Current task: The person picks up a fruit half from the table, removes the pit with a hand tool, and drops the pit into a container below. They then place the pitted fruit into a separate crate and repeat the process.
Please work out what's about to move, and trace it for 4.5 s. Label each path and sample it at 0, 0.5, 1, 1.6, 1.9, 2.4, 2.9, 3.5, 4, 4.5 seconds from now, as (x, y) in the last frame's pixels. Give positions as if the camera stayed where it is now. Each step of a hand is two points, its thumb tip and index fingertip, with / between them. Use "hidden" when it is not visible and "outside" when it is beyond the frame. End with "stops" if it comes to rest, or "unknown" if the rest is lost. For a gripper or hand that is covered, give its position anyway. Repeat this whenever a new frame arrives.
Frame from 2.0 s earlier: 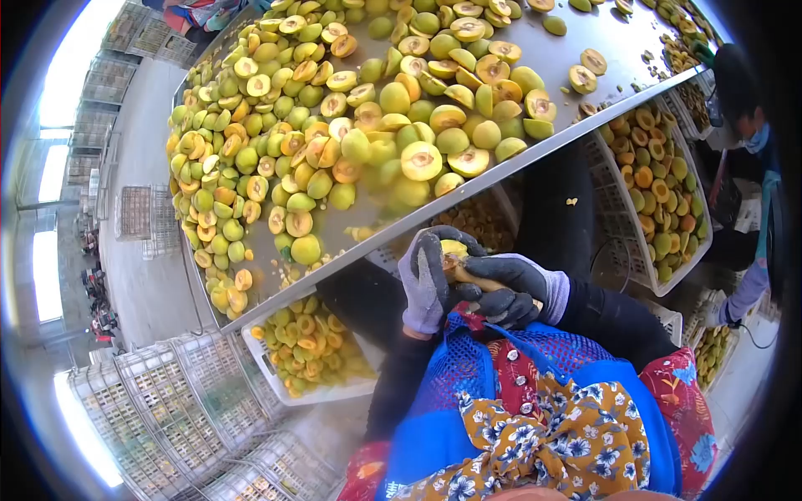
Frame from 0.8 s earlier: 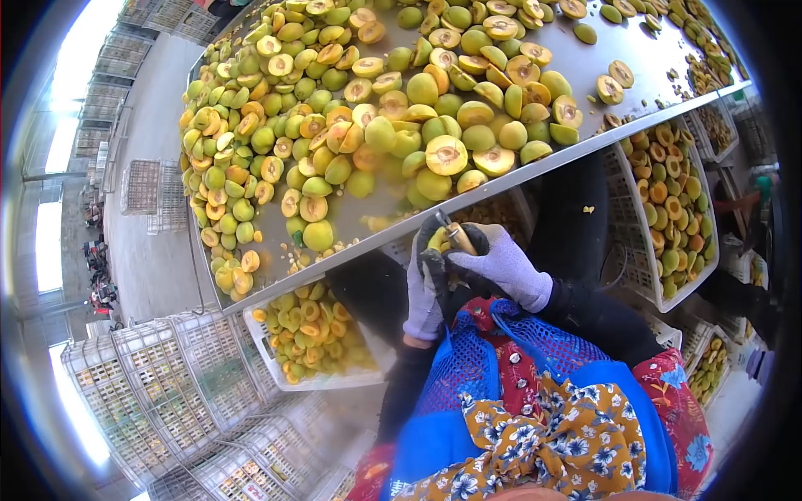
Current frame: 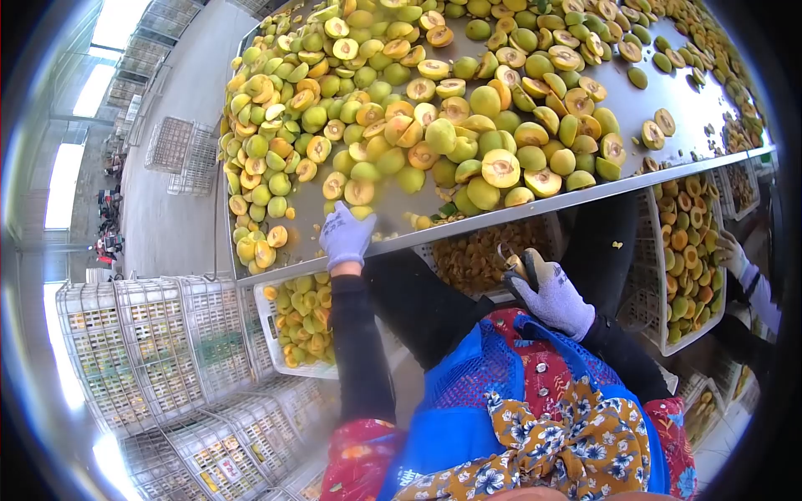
wooden-handled pitting tool: (515, 264) (505, 268) (531, 260) (509, 282) (511, 282) (543, 297) (520, 269) (506, 261) (518, 285) (547, 285)
yellow-green plum half: (360, 213) (469, 260) (493, 261) (493, 269) (500, 263) (504, 255) hidden hidden hidden hidden
yellow-green plum half: (360, 192) (360, 192) (360, 192) (360, 192) (360, 192) (360, 192) (360, 192) (475, 244) (501, 251) (445, 263)
left hand: (365, 217)/(340, 206) (416, 237)/(466, 228) (486, 257)/(477, 237) (497, 262)/(493, 247) (485, 256)/(487, 246) (520, 263)/(503, 234) (359, 260)/(332, 254) (460, 226)/(476, 219) (485, 246)/(494, 230) (464, 267)/(441, 248)
right hand: (510, 279)/(521, 261) (504, 292)/(517, 270) (520, 283)/(529, 260) (507, 301)/(523, 286) (510, 291)/(513, 302) (541, 273)/(536, 310) (514, 287)/(512, 274) (504, 280)/(517, 265) (517, 273)/(508, 300) (553, 261)/(539, 297)

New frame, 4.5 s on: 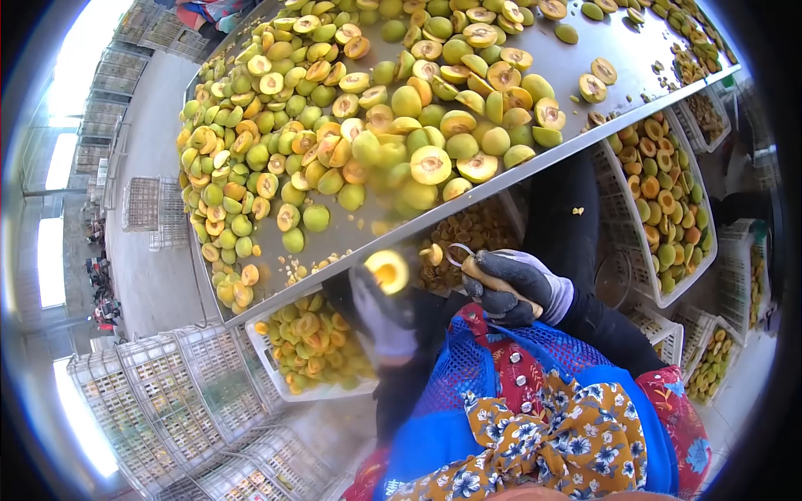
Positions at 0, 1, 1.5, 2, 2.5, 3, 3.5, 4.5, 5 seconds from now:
wooden-handled pitting tool: (484, 276) (433, 269) (444, 279) (471, 288) (469, 263) (474, 256) (454, 264) (484, 280) (473, 255)
green plum half: (293, 240) (397, 265) (426, 261) (446, 262) hidden hidden hidden hidden hidden
green plum half: (316, 218) (316, 218) (316, 218) (316, 218) (316, 218) (350, 227) (429, 254) (389, 274) hidden
left hand: (404, 273)/(380, 259) (397, 253)/(403, 236) (399, 246)/(424, 245) (441, 248)/(452, 248) (306, 305)/(287, 304) (339, 223)/(346, 216) (415, 243)/(435, 235) (369, 267)/(377, 259) (373, 196)/(339, 181)
right hand: (485, 250)/(478, 289) (437, 289)/(446, 267) (442, 289)/(450, 302) (465, 269)/(467, 298) (466, 270)/(464, 279) (475, 264)/(470, 224) (454, 283)/(470, 266) (482, 255)/(478, 297) (475, 261)/(484, 280)

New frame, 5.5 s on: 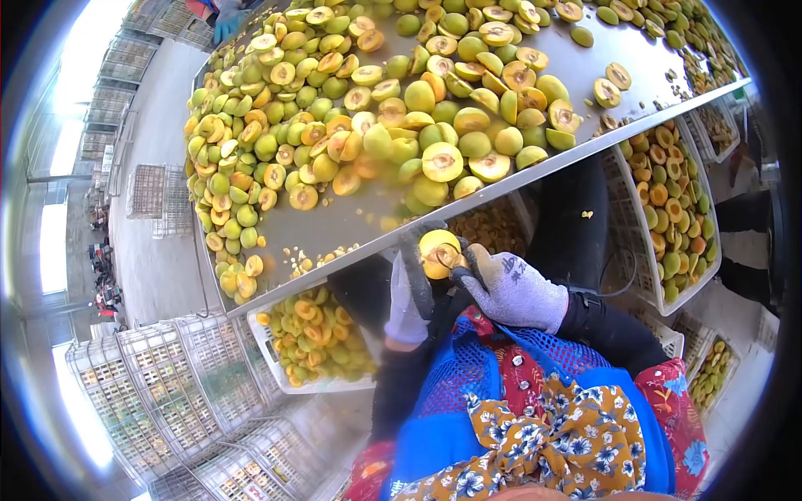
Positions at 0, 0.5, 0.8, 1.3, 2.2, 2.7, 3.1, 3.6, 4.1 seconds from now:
wooden-handled pitting tool: (461, 262) (471, 269) (473, 262) (468, 274) (499, 287) (499, 251) (497, 242) (468, 260) (490, 276)
yellow-green plum half: (439, 253) (459, 252) (444, 247) (465, 260) (418, 269) hidden hidden hidden hidden
yellow-green plum half: (430, 190) (430, 190) (430, 190) (430, 190) (430, 190) (430, 190) (399, 196) (448, 250) (463, 245)
left hand: (425, 243)/(444, 228) (441, 245)/(449, 235) (455, 255)/(436, 225) (428, 253)/(436, 228) (448, 264)/(420, 253) (441, 194)/(415, 172) (395, 196)/(390, 184) (451, 243)/(453, 228) (437, 236)/(458, 230)
right hand: (459, 280)/(472, 264) (467, 279)/(470, 284) (473, 275)/(480, 265) (464, 300)/(464, 283) (488, 253)/(481, 285) (493, 256)/(502, 257) (497, 255)/(501, 251) (468, 277)/(484, 262) (482, 254)/(483, 284)

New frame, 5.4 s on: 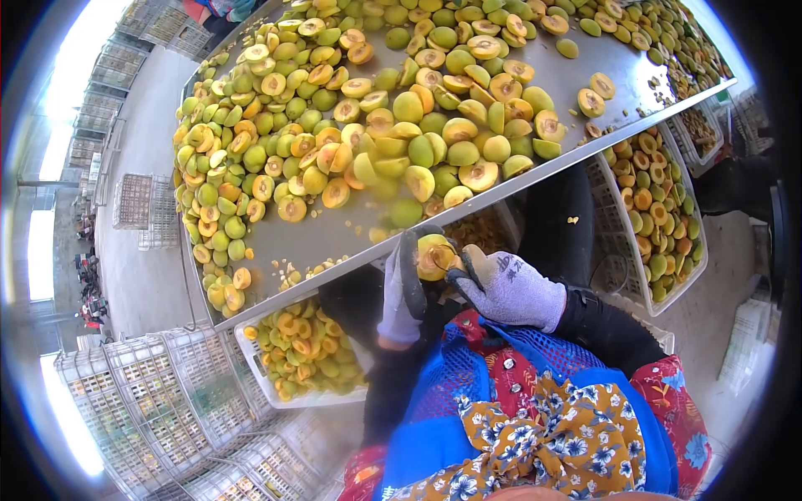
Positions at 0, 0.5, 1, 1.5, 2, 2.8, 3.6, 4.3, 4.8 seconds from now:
wooden-handled pitting tool: (456, 264) (467, 282) (492, 293) (486, 272) (466, 267) (445, 276) (477, 290) (478, 269) (479, 253)
yellow-green plum half: (434, 257) (451, 261) (469, 264) (373, 298) hidden hidden hidden hidden hidden
green plum half: hidden (353, 232) (353, 232) (353, 232) (355, 223) (431, 265) (455, 268) (380, 283) hidden
left hand: (420, 241)/(436, 235) (430, 254)/(444, 244) (456, 250)/(472, 248) (355, 294)/(356, 289) (361, 223)/(338, 216) (413, 257)/(425, 250) (453, 257)/(463, 249) (360, 277)/(357, 270) (348, 187)/(321, 180)
right hand: (456, 281)/(471, 266) (469, 289)/(478, 308) (486, 274)/(481, 301) (484, 247)/(484, 274) (466, 288)/(461, 254) (447, 292)/(462, 277) (468, 270)/(464, 291) (478, 256)/(477, 286) (476, 262)/(472, 235)

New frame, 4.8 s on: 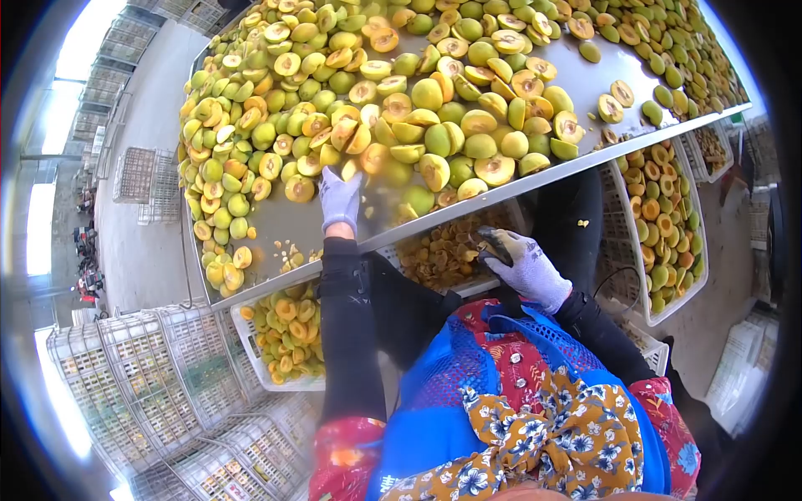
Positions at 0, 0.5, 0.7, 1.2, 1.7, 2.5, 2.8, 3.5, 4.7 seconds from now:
wooden-handled pitting tool: (491, 248) (459, 261) (460, 267) (468, 274) (477, 284) (480, 290) (503, 304) (508, 289) (464, 261)
yellow-orange plum half: (350, 170) (437, 252) (446, 257) (457, 262) (469, 269) (471, 280) (481, 273) (407, 284) hidden
green plum half: (419, 199) (419, 199) (419, 199) (419, 199) (419, 199) (419, 199) (419, 199) (419, 199) (446, 252)
left hand: (359, 171)/(331, 162) (443, 247)/(432, 223) (438, 249)/(443, 236) (435, 244)/(455, 244) (450, 254)/(460, 250) (471, 257)/(480, 261) (474, 260)/(479, 259) (399, 274)/(386, 260) (465, 254)/(448, 226)
right hand: (487, 257)/(485, 229) (460, 279)/(475, 264) (458, 286)/(475, 272) (468, 293)/(486, 276) (474, 297)/(479, 300) (477, 289)/(479, 316) (490, 280)/(496, 313) (502, 269)/(492, 300) (466, 279)/(481, 263)

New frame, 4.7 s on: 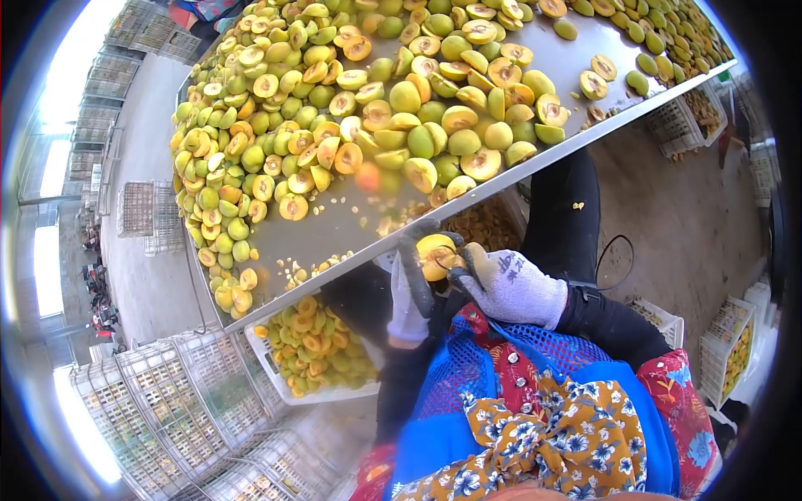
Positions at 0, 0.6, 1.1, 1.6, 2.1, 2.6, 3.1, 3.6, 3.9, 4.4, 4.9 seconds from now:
wooden-handled pitting tool: (456, 262) (484, 285) (479, 256) (485, 246) (455, 263) (465, 258) (460, 270) (464, 272) (466, 274) (467, 279) (490, 293)
green plum half: (436, 256) (457, 259) hidden hidden hidden hidden hidden hidden hidden hidden hidden
yellow-green plum half: (387, 183) (387, 183) (387, 183) (372, 183) (435, 262) (442, 257) (443, 261) (454, 267) (462, 266) stops
left hand: (454, 256)/(436, 229) (429, 249)/(459, 240) (327, 308)/(316, 307) (363, 174)/(356, 169) (438, 258)/(436, 235) (428, 243)/(433, 229) (417, 254)/(434, 232) (431, 252)/(450, 237) (464, 256)/(463, 246) (432, 258)/(454, 246) (431, 249)/(465, 244)
right hand: (460, 280)/(474, 262) (474, 262)/(479, 294) (479, 259)/(479, 279) (482, 261)/(487, 238) (457, 280)/(472, 264) (466, 274)/(472, 272) (460, 288)/(470, 276) (465, 290)/(464, 279) (470, 297)/(466, 279) (464, 288)/(462, 298) (478, 273)/(479, 305)

